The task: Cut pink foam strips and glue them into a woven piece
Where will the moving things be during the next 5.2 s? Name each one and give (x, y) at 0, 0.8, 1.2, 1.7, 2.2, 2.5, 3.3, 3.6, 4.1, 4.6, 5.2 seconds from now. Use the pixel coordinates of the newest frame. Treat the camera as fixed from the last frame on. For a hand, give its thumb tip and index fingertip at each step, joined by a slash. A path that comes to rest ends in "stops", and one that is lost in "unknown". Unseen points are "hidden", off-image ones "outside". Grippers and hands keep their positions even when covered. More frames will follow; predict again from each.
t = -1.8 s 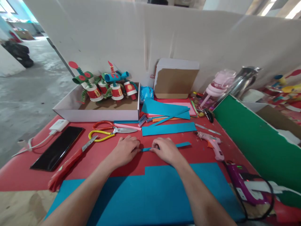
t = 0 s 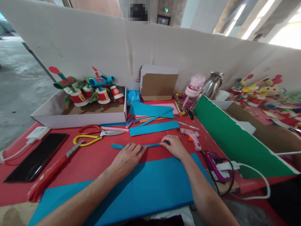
narrow folded blue strip: (143, 146) (144, 146) (146, 146) (147, 146) (146, 146) (145, 146) (146, 146) (145, 146) (136, 149) (154, 148) (154, 148)
left hand: (137, 153)/(146, 147) (137, 153)/(145, 148) (136, 153)/(145, 148) (137, 153)/(147, 147) (138, 152)/(146, 148) (140, 155)/(147, 147) (138, 153)/(147, 148) (137, 153)/(146, 148) (122, 139)/(123, 141) (125, 144)/(126, 147) (122, 144)/(121, 147)
right hand: (159, 143)/(161, 145) (160, 141)/(163, 144) (165, 142)/(167, 144) (168, 142)/(169, 144) (170, 140)/(164, 136) (142, 166)/(145, 146) (153, 159)/(154, 142) (158, 151)/(163, 138) (133, 164)/(135, 143) (133, 162)/(137, 140) (131, 167)/(132, 145)

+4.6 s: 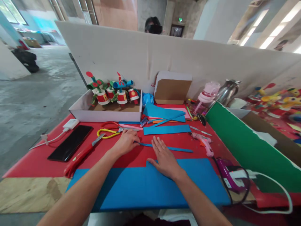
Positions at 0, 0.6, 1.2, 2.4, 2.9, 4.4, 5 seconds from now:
narrow folded blue strip: (166, 148) (166, 148) (166, 148) (166, 147) (166, 147) (153, 145) (152, 145)
left hand: (139, 142)/(139, 144) (136, 141)/(135, 144) (134, 143)/(132, 145) (140, 144)/(140, 145) (138, 147)/(139, 145) (147, 135)/(143, 139) (145, 132)/(140, 137)
right hand: (146, 158)/(150, 140) (144, 163)/(145, 143) (144, 163)/(144, 144) (144, 163)/(144, 146) (145, 163)/(144, 149) (142, 137)/(145, 142) (140, 139)/(146, 142)

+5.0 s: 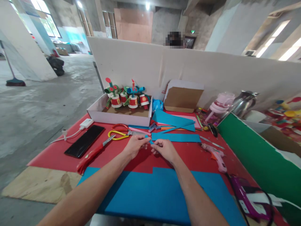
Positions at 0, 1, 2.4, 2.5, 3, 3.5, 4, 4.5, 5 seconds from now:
narrow folded blue strip: (160, 153) (164, 159) (140, 132) (140, 130) (157, 123) (168, 138) (156, 144) (143, 145) (141, 144)
left hand: (154, 138)/(148, 142) (154, 141)/(150, 145) (125, 120)/(122, 123) (124, 119)/(120, 123) (135, 127)/(130, 126) (151, 144)/(146, 145) (155, 148)/(152, 149) (136, 140)/(138, 145) (138, 141)/(140, 144)
right hand: (148, 144)/(153, 148) (149, 143)/(150, 149) (156, 144)/(158, 148) (159, 143)/(161, 148) (189, 126)/(183, 125) (175, 130)/(173, 133) (158, 136)/(158, 138) (166, 146)/(167, 147) (160, 151)/(161, 149)

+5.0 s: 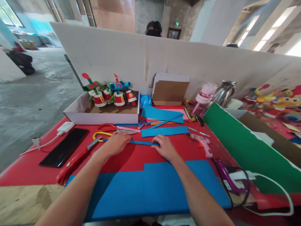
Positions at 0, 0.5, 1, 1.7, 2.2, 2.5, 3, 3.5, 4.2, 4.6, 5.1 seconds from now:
narrow folded blue strip: (132, 142) (129, 145) (130, 148) (131, 147) (133, 145) (131, 146) (131, 146) (128, 148) (128, 147) (128, 147) (136, 146)
left hand: (128, 139)/(131, 142) (141, 145)/(145, 142) (143, 145)/(142, 148) (142, 144)/(142, 146) (140, 145)/(152, 147) (140, 145)/(152, 147) (140, 145)/(151, 146) (137, 144)/(144, 145) (134, 145)/(142, 146) (134, 145)/(143, 147) (132, 140)/(139, 141)
right hand: (151, 146)/(152, 144) (151, 146)/(149, 147) (157, 145)/(156, 146) (156, 141)/(160, 145) (156, 141)/(160, 144) (156, 142)/(160, 145) (162, 139)/(161, 140) (147, 160)/(150, 144) (145, 161)/(146, 146) (146, 159)/(146, 146) (138, 160)/(143, 143)

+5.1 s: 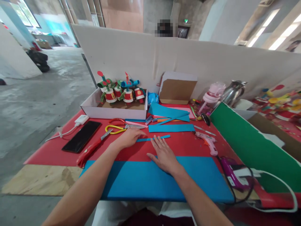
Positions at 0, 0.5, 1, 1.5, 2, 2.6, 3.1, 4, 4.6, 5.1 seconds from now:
narrow folded blue strip: (144, 140) (160, 138) (158, 139) (157, 139) (158, 138) (156, 138) (160, 140) (158, 135) (157, 129) (154, 134)
left hand: (140, 134)/(146, 136) (140, 135)/(142, 136) (159, 152)/(161, 138) (140, 152)/(138, 138) (169, 152)/(163, 137) (140, 144)/(147, 136) (146, 152)/(145, 139) (153, 138)/(154, 138) (163, 134)/(156, 137) (160, 140)/(154, 141)
right hand: (146, 152)/(150, 138) (163, 150)/(167, 138) (158, 151)/(160, 139) (171, 149)/(173, 138) (176, 147)/(173, 138) (159, 145)/(159, 135) (177, 146)/(177, 136) (171, 122)/(163, 118) (162, 123)/(159, 127) (184, 117)/(180, 119)

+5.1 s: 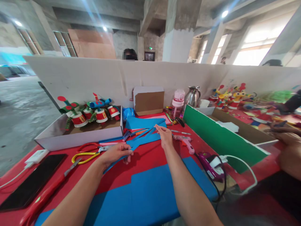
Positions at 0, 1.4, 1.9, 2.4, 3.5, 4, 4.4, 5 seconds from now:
narrow folded blue strip: (133, 149) (149, 128) (149, 130) (142, 134) (151, 135) stops
irregular blue sheet offcut: (144, 124) (144, 124) (144, 124) (144, 124) (150, 123) (149, 124) (149, 121) (149, 129)
left hand: (136, 153)/(131, 156) (135, 148)/(131, 153) (127, 141)/(124, 148) (134, 137)/(133, 140) (143, 127)/(147, 125) (140, 130)/(143, 122) (142, 124)/(143, 124) (143, 120)/(142, 120)
right hand: (156, 123)/(155, 126) (142, 130)/(143, 136) (171, 120)/(168, 126) (132, 139)/(137, 149) (131, 140)/(134, 149) (131, 141)/(133, 149) (132, 140)/(134, 149) (135, 142)/(137, 140)

